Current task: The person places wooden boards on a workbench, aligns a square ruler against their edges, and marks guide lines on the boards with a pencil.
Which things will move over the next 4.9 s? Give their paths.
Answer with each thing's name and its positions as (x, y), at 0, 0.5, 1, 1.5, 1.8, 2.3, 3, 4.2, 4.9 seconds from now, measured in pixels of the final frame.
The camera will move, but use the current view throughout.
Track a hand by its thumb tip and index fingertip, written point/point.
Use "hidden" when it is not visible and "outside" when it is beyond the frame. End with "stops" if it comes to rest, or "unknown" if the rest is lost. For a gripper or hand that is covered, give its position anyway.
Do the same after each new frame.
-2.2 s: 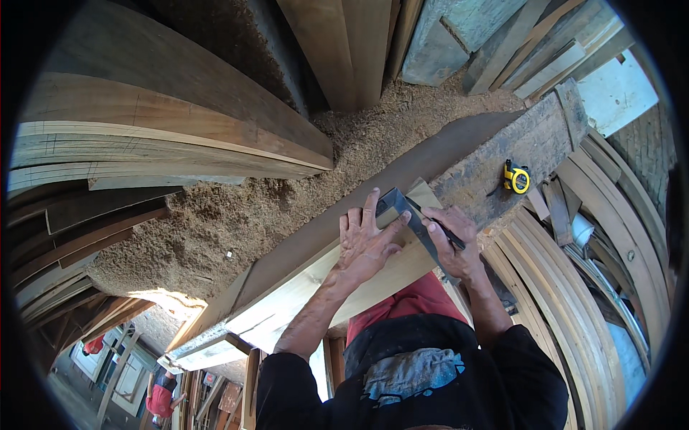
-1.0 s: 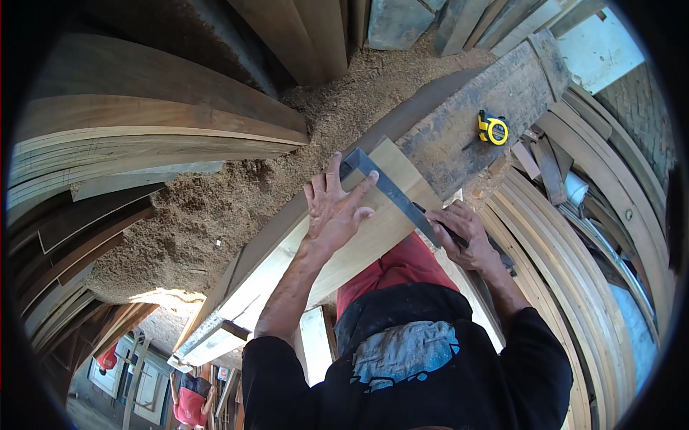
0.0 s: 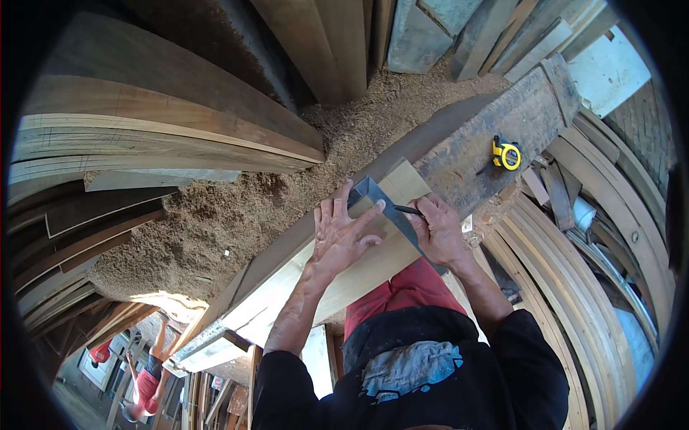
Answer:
metal try square: (395, 215) (388, 198) (388, 196) (405, 214) (403, 215) (401, 218) (371, 219) (386, 196) (387, 194)
black pencil: (409, 211) (396, 209) (395, 208) (421, 199) (435, 217) (456, 227) (409, 258) (428, 244) (473, 242)
left hand: (375, 241)/(384, 205) (379, 241)/(388, 210) (379, 242)/(391, 208) (379, 239)/(394, 201) (377, 239)/(391, 202) (371, 227)/(372, 187) (392, 282)/(392, 256) (411, 260)/(421, 230) (411, 262)/(421, 228)
right hand: (409, 219)/(414, 211) (398, 217)/(399, 198) (399, 214)/(399, 199) (411, 200)/(408, 189) (422, 214)/(418, 205) (440, 224)/(436, 221) (392, 267)/(393, 257) (415, 246)/(414, 241) (465, 238)/(461, 232)

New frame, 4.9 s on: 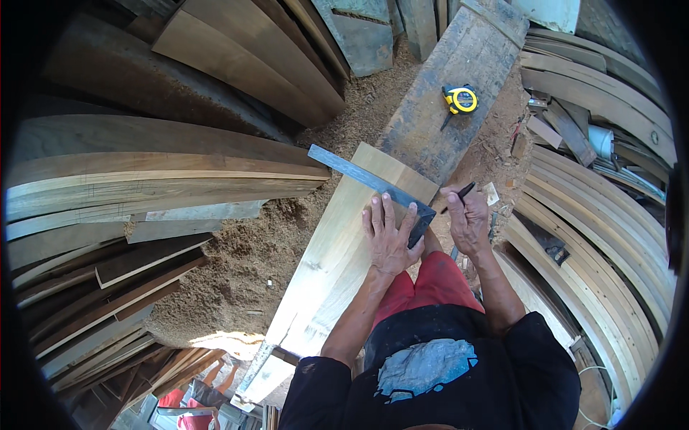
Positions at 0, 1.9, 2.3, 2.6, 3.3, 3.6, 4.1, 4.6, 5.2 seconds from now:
metal try square: (374, 182) (399, 167) (395, 128) (444, 124) (400, 157) (399, 170) (391, 165) (395, 157) (393, 158)
black pencil: (460, 196) (444, 211) (432, 197) (479, 202) (460, 182) (454, 202) (441, 200) stops
light wooden board: (341, 258) (344, 252) (333, 234) (376, 244) (359, 234) stops
left hand: (420, 239)/(414, 202) (316, 283)/(297, 266) (312, 295)/(290, 290) (369, 316)/(358, 279) (378, 285)/(379, 260) (399, 270)/(375, 237) (425, 222)/(420, 180) unknown
right hand: (448, 193)/(445, 190) (442, 204)/(432, 207) (433, 186)/(416, 189) (480, 190)/(463, 187) (456, 184)/(450, 183) (447, 204)/(444, 203) (432, 201)/(428, 198) stops

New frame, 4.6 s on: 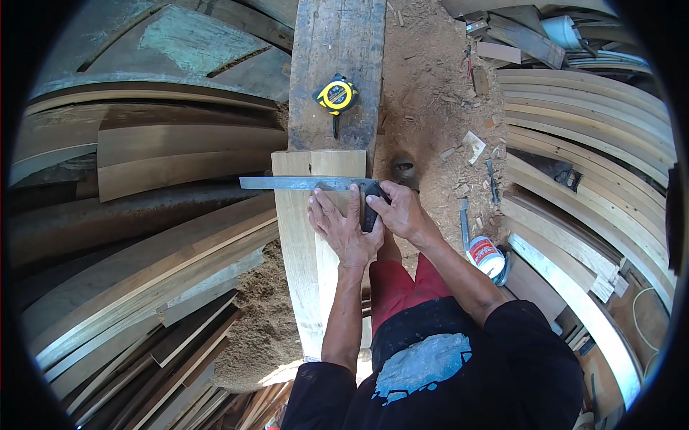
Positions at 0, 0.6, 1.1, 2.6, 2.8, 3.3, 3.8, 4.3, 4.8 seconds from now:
black pencil: (383, 195) (385, 193) (391, 188) (303, 172) (340, 170) (395, 179) (397, 170) (313, 175) (381, 174)
right hand: (371, 199)/(373, 198) (372, 199)/(373, 198) (379, 192)/(380, 190) (303, 178)/(295, 171) (337, 178)/(330, 171) (393, 185)/(386, 178) (392, 179)/(385, 172) (311, 182)/(301, 175) (374, 180)/(369, 174)

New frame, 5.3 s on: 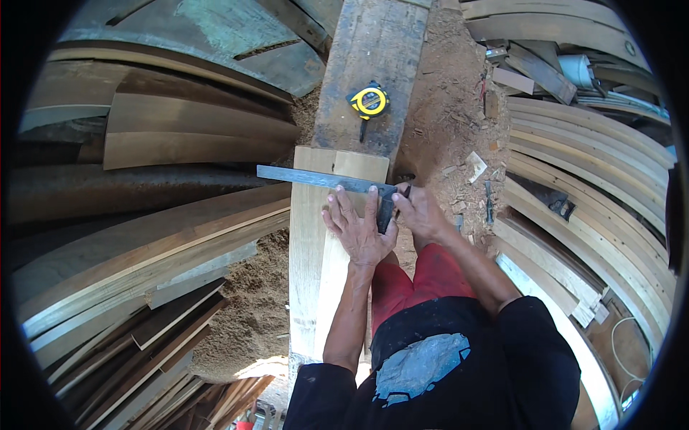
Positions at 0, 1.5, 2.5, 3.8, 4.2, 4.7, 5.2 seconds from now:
black pencil: (404, 198) (423, 185) (417, 187) (376, 185) stops
left hand: (391, 219)/(374, 187) (390, 223)/(372, 190) (392, 222)/(375, 190) (318, 207)/(297, 187) (339, 210)/(319, 180) stops
right hand: (396, 195)/(395, 199) (410, 186)/(406, 185) (408, 191)/(413, 187) (380, 193)/(375, 181) stops

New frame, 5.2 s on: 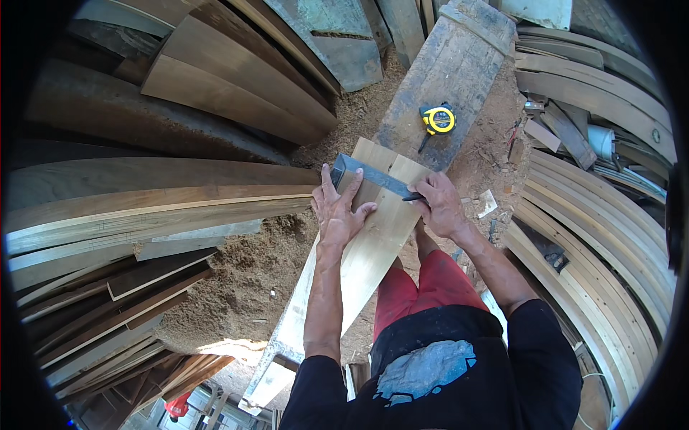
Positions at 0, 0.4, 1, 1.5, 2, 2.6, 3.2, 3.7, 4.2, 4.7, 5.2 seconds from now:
metal try square: (378, 177) (377, 177) (386, 183) (387, 183) (380, 179) (379, 178) (380, 177) (380, 177) (402, 199) (425, 215) (408, 221)
black pencil: (413, 198) (413, 198) (452, 191) (443, 192) (414, 178) (410, 177) (406, 180) (413, 182) (413, 235) (432, 223) (388, 227)
light wooden board: (348, 253) (348, 253) (348, 253) (348, 253) (348, 253) (348, 253) (348, 253) (348, 253) (348, 253) (348, 253) (336, 239)
right hand: (416, 203)/(414, 189) (416, 203)/(414, 189) (440, 196)/(445, 188) (435, 199)/(439, 195) (410, 181)/(406, 171) (406, 180)/(401, 172) (402, 186)/(396, 176) (407, 184)/(400, 173) (404, 244)/(402, 234) (415, 231)/(415, 235) (377, 235)/(379, 237)

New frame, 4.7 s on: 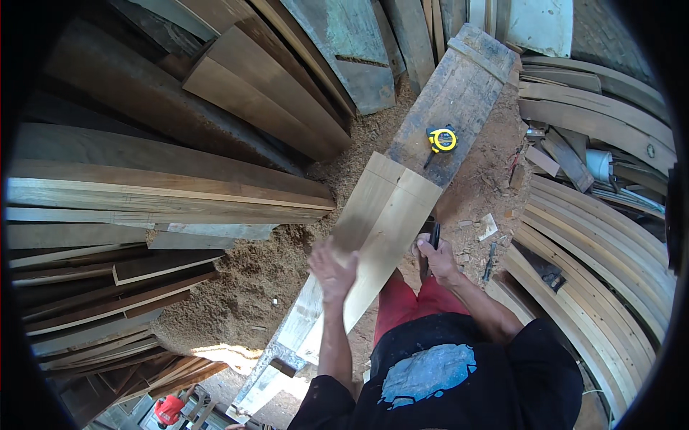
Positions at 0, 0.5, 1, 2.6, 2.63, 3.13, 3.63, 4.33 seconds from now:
metal try square: (430, 228) (414, 230) (503, 178) (355, 187) (356, 186) stops
black pencil: (436, 235) (396, 236) (501, 220) (435, 226) (436, 225) (439, 224) (437, 219) (437, 195)
light wooden board: (353, 249) (346, 245) (337, 234) (351, 261) stops
left hand: (360, 256)/(333, 239) (327, 272)/(311, 256) (331, 289)/(312, 288) (408, 250)/(412, 211) (409, 249)/(413, 210) (412, 246)/(415, 206) stops
right hand: (420, 242)/(419, 246) (385, 241)/(387, 245) (489, 208)/(486, 200) (408, 232)/(408, 226) (409, 231)/(409, 226) (413, 226)/(422, 231) (414, 226)/(420, 226) (423, 196)/(416, 185)

